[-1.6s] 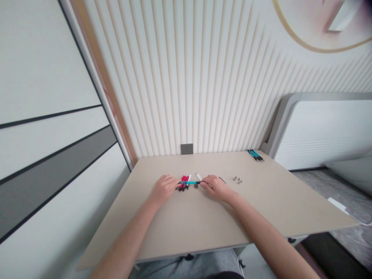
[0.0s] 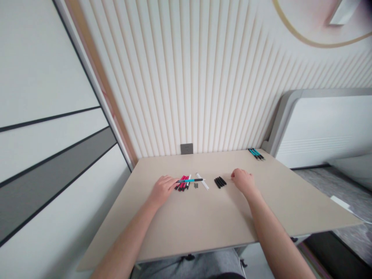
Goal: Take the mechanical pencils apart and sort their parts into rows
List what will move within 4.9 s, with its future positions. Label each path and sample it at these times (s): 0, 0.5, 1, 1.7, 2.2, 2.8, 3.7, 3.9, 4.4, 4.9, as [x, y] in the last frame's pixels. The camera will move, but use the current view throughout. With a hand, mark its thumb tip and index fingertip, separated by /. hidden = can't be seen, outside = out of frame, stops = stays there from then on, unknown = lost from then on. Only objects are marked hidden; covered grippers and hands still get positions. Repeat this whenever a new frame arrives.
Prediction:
silver cone tip: hidden [210, 177] [204, 178] [204, 182] [203, 180] [204, 180] [204, 179] [205, 180] hidden hidden
right hand: [235, 178]/[233, 178] [211, 175]/[210, 176] [206, 178]/[204, 179] [203, 179]/[206, 188] [203, 181]/[203, 183] [204, 181]/[203, 181] [205, 179]/[204, 181] [205, 180]/[204, 184] [202, 183]/[201, 183] [203, 182]/[200, 179]

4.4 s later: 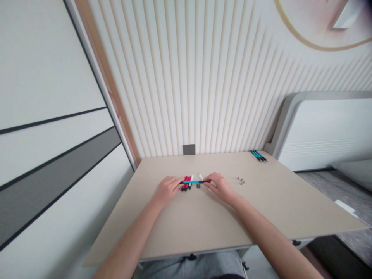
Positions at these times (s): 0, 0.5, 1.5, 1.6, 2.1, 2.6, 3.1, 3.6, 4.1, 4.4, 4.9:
blue mechanical pencil: [194, 182] [196, 181] [197, 182] [197, 181] [197, 179] [200, 178] [196, 180] [259, 156] [257, 153] stops
right hand: [205, 183]/[204, 183] [206, 182]/[203, 179] [206, 182]/[204, 182] [206, 182]/[204, 182] [206, 181]/[203, 180] [207, 179]/[204, 177] [205, 184]/[202, 182] [261, 159]/[261, 162] [256, 160]/[258, 163] [259, 161]/[260, 164] [260, 159]/[260, 162]

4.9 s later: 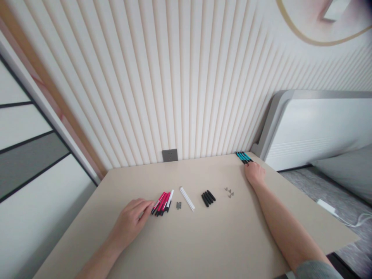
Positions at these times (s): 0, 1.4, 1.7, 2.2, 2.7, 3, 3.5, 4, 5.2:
blue mechanical pencil: [246, 157] [253, 171] stops
pink pencil barrel: [158, 203] [158, 203] [158, 203] [158, 205] [156, 196] [168, 205] [173, 213] [178, 208] [177, 209]
left hand: [152, 207]/[155, 207] [142, 208]/[145, 207] [152, 220]/[156, 210] [151, 218]/[157, 211] [145, 207]/[153, 201] [153, 216]/[162, 210] [159, 227]/[168, 216] [135, 207]/[136, 201] [161, 219]/[164, 213]
right hand: [248, 165]/[248, 167] [197, 199]/[196, 201] [196, 197]/[196, 200] [196, 198]/[196, 201] [196, 199]/[195, 201] [185, 213]/[180, 202] [180, 222]/[177, 219] [183, 218]/[179, 212] [181, 218]/[175, 212]

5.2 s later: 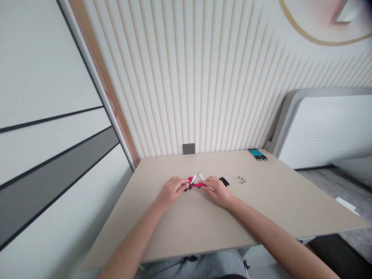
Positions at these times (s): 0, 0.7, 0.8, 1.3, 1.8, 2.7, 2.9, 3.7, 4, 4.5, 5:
pink pencil barrel: [197, 185] [195, 187] [194, 188] [192, 189] [192, 188] [192, 184] [191, 181] [192, 183] [191, 182] [193, 184] [190, 182]
left hand: [188, 186]/[189, 184] [191, 190]/[194, 189] [191, 192]/[195, 190] [193, 191]/[195, 191] [193, 189]/[196, 189] [189, 186]/[191, 184] [187, 184]/[188, 183] [188, 185]/[190, 184] [187, 185]/[189, 184] [188, 187]/[191, 185] [185, 184]/[187, 183]
right hand: [202, 188]/[197, 185] [200, 190]/[195, 184] [199, 191]/[195, 184] [196, 194]/[192, 191] [196, 191]/[193, 190] [202, 187]/[201, 186] [205, 182]/[204, 182] [204, 183]/[204, 184] [205, 183]/[204, 183] [203, 187]/[198, 185] [206, 186]/[206, 188]

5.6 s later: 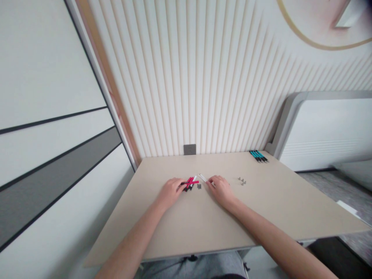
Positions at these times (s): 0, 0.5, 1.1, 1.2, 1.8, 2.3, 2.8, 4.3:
thin white inner tube: hidden [210, 175] [207, 181] [207, 183] [202, 185] [201, 182] [198, 174] [202, 178]
right hand: [208, 182]/[208, 186] [210, 176]/[209, 176] [203, 185]/[204, 184] [203, 186]/[201, 182] [205, 186]/[202, 183] [209, 179]/[204, 178] [202, 189]/[200, 185] [211, 176]/[211, 176]

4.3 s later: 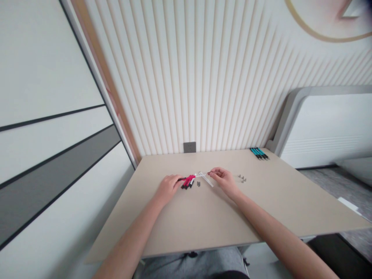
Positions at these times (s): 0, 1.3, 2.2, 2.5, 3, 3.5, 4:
thin white inner tube: [202, 175] [201, 180] [202, 178] [199, 169] [194, 165] [199, 174] [200, 174]
black pencil grip: hidden hidden hidden [221, 182] [222, 181] [221, 179] [215, 174]
right hand: [211, 173]/[211, 173] [206, 181]/[206, 182] [219, 169]/[216, 175] [221, 175]/[224, 180] [218, 182]/[222, 182] [220, 180]/[222, 182] [215, 176]/[214, 176]

